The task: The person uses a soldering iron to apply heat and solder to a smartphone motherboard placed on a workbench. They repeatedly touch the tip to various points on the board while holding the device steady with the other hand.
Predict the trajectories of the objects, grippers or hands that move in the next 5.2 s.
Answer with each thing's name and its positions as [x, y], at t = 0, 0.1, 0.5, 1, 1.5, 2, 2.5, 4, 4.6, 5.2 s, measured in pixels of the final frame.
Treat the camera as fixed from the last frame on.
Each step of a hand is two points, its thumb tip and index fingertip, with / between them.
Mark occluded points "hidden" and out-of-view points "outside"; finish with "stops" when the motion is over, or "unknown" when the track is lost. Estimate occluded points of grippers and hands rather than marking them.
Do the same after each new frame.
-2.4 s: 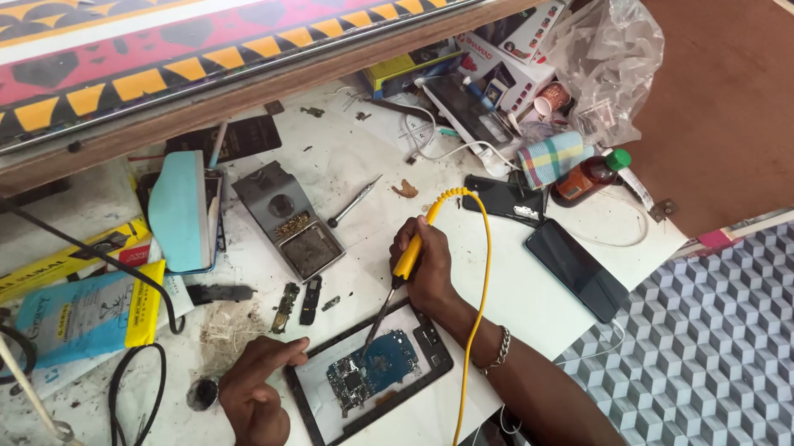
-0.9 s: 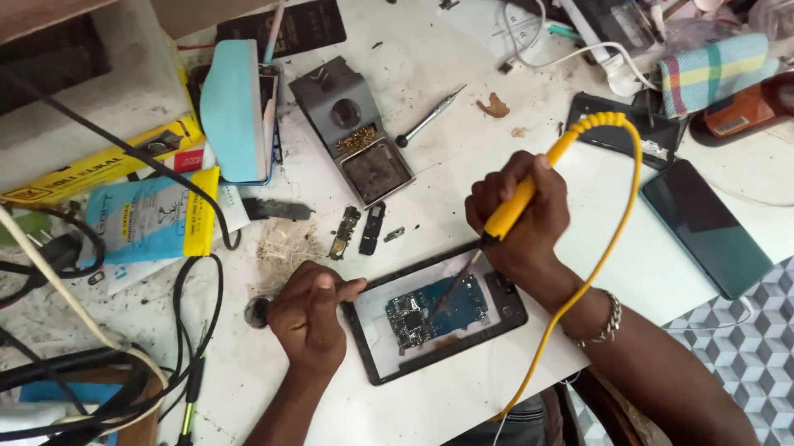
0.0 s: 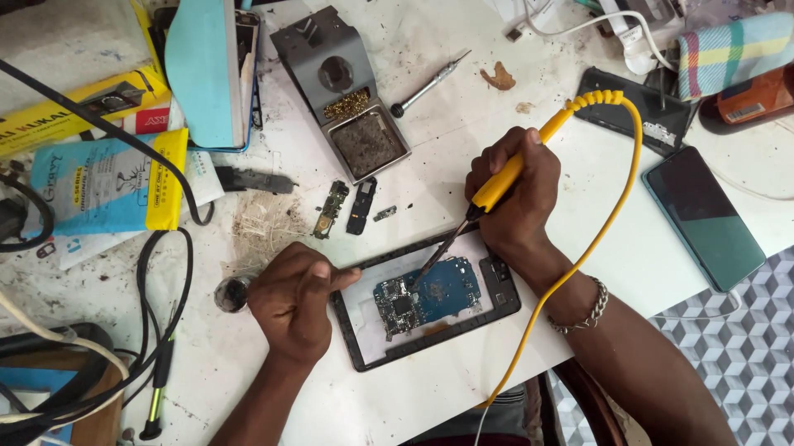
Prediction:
yellow soldering iron: [499, 185] [498, 183] [497, 186] [642, 320] [532, 202] [506, 194] [500, 190] [521, 179] [539, 175] [498, 184]
left hand: [321, 262]/[350, 267] [331, 266]/[346, 252] [343, 274]/[336, 229] [344, 275]/[343, 236] [340, 274]/[342, 235] [365, 298]/[381, 245] [410, 335]/[399, 238] [411, 328]/[384, 235] [397, 326]/[383, 234] [397, 323]/[379, 229]
right hand: [536, 134]/[501, 167] [537, 135]/[500, 167] [540, 136]/[501, 171] [695, 318]/[618, 277] [586, 164]/[555, 175] [539, 148]/[524, 166] [535, 142]/[522, 163] [564, 123]/[537, 152] [584, 121]/[556, 150] [531, 136]/[511, 162]

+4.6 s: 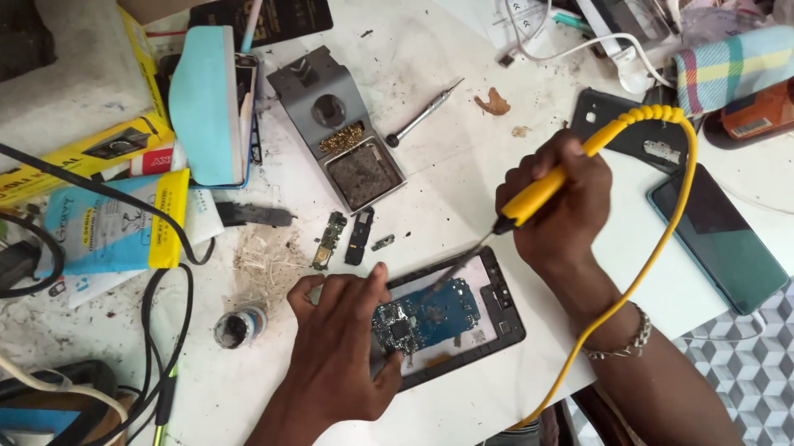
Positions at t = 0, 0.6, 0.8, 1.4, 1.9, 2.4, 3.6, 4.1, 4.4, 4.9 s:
yellow soldering iron: [531, 198] [491, 208] [486, 208] [490, 204] [487, 207] [499, 207] stops
blue smartphone motherboard: [426, 317] [421, 312] [418, 311] [402, 307] [393, 313] [413, 305] stops
left hand: [396, 355]/[375, 265] [396, 352]/[372, 260] [410, 363]/[377, 263] [388, 345]/[350, 254] [379, 352]/[345, 260] [401, 343]/[365, 253] [402, 341]/[365, 254] [373, 317]/[359, 254] [365, 293]/[361, 261] [380, 327]/[379, 286]
right hand: [571, 145]/[546, 173] [520, 161]/[503, 186] [513, 159]/[499, 187] [522, 158]/[508, 181] [515, 158]/[501, 181] [527, 156]/[518, 179] [521, 147]/[513, 168] [524, 144]/[517, 163] stops

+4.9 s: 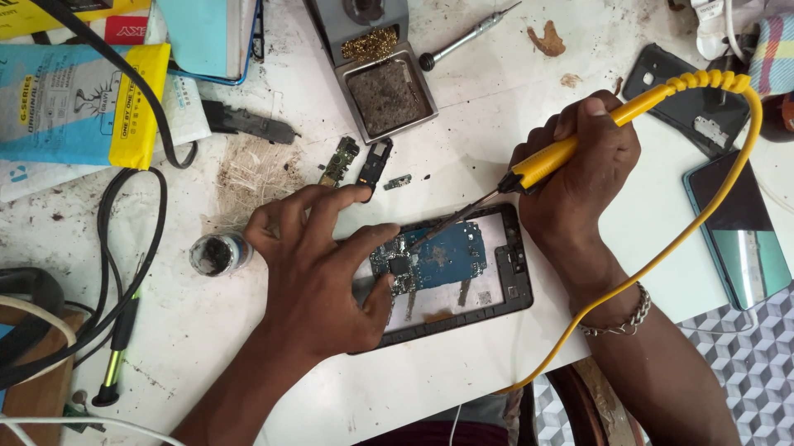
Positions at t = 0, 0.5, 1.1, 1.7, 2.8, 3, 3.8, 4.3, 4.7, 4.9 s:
yellow soldering iron: [543, 162] [542, 162] [545, 161] [543, 160] [539, 160] [541, 160] [549, 330] [468, 431] [426, 418] [397, 403]
blue smartphone motherboard: [429, 258] [428, 258] [427, 256] [425, 257] [414, 267] stops
left hand: [384, 283]/[390, 237] [379, 286]/[389, 238] [381, 285]/[388, 235] [381, 286]/[386, 234] [383, 290]/[383, 184] [368, 284]/[383, 201] [419, 367]/[395, 298] [431, 368]/[438, 361] [412, 365]/[413, 355] [404, 353]/[397, 339]
right hand: [599, 100]/[578, 125] [603, 97]/[573, 127] [604, 95]/[582, 123] [603, 94]/[579, 125] [598, 97]/[577, 123] [599, 97]/[577, 124] [568, 341]/[554, 307] outside outside/[675, 384] outside

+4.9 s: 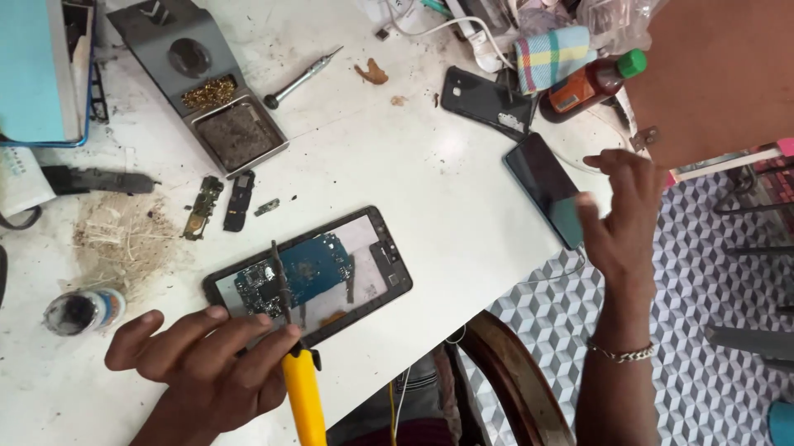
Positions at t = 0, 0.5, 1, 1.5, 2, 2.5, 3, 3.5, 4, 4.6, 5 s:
yellow soldering iron: [303, 394] [301, 387] [286, 383] [279, 379] [274, 376] [272, 375] [269, 375] [269, 374] [268, 371] [262, 372] [260, 371]
left hand: [301, 348]/[290, 335] [299, 347]/[286, 334] [298, 348]/[272, 327] [294, 356]/[264, 323] [281, 361]/[256, 323] [282, 363]/[255, 320] [272, 376]/[248, 317] [270, 378]/[248, 318] [279, 382]/[250, 311] [268, 345]/[251, 310] [265, 364]/[243, 307]
right hand: [573, 192]/[591, 170] [536, 209]/[573, 171] [559, 212]/[595, 178] [598, 223]/[569, 202] [612, 235]/[577, 209] [612, 250]/[576, 225] [630, 247]/[588, 232] [621, 237]/[587, 201] [622, 234]/[592, 198] [633, 238]/[609, 209] [634, 240]/[606, 214]

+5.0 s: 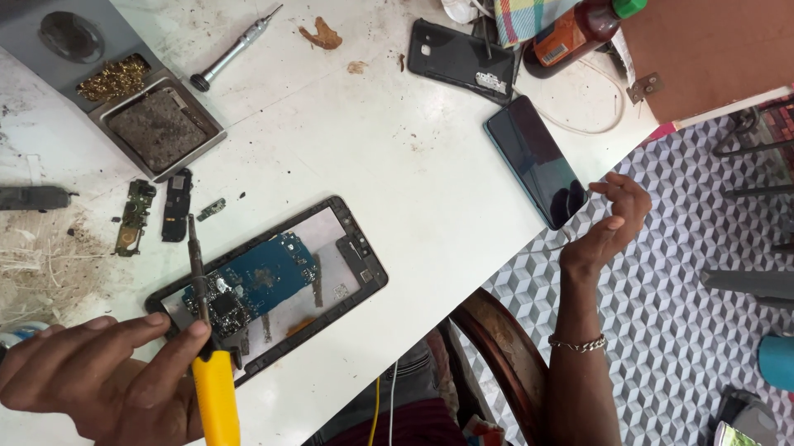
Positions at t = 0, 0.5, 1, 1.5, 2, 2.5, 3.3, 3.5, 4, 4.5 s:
left hand: [221, 388]/[192, 326] [230, 360]/[206, 327] [235, 392]/[204, 321] [221, 394]/[201, 321] [209, 397]/[195, 341] [206, 407]/[195, 338] [207, 407]/[171, 375] [213, 404]/[194, 350] [203, 412]/[181, 382] [202, 403]/[181, 372]
right hand: [622, 221]/[592, 192] [607, 217]/[583, 180] [619, 219]/[573, 189] [611, 211]/[592, 171] [574, 210]/[613, 169] [565, 217]/[579, 190] [586, 214]/[573, 205] [596, 220]/[585, 189] [552, 221]/[551, 178] [558, 227]/[590, 170]

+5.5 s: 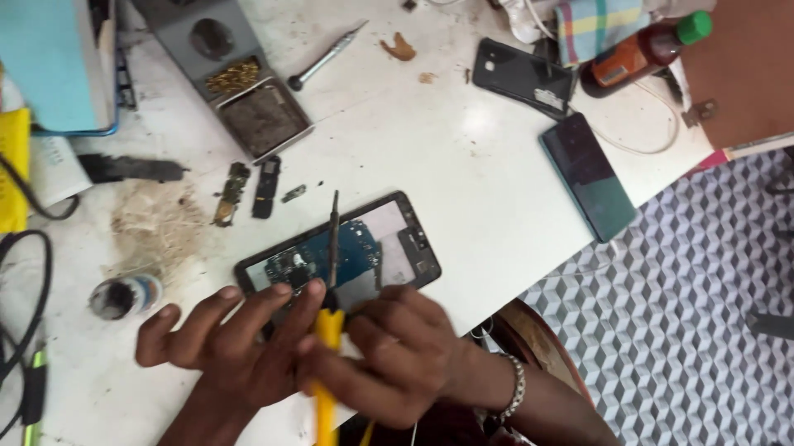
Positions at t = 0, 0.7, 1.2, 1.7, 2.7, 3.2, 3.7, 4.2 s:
yellow soldering iron: [328, 353] [451, 230] [386, 123] [390, 131] [384, 141] stops
blue smartphone motherboard: [320, 258] [320, 258] [320, 258] [338, 256] stops
left hand: [321, 326]/[321, 291] [298, 325]/[283, 288] [284, 299]/[265, 211] [284, 304]/[260, 199] [308, 309]/[246, 204] [306, 310]/[240, 205] [305, 306]/[245, 204] [306, 303]/[247, 202]
right hand: [311, 372]/[320, 343] [469, 221]/[446, 213] [395, 77]/[383, 112] [402, 90]/[391, 118] [385, 100]/[387, 122] stops

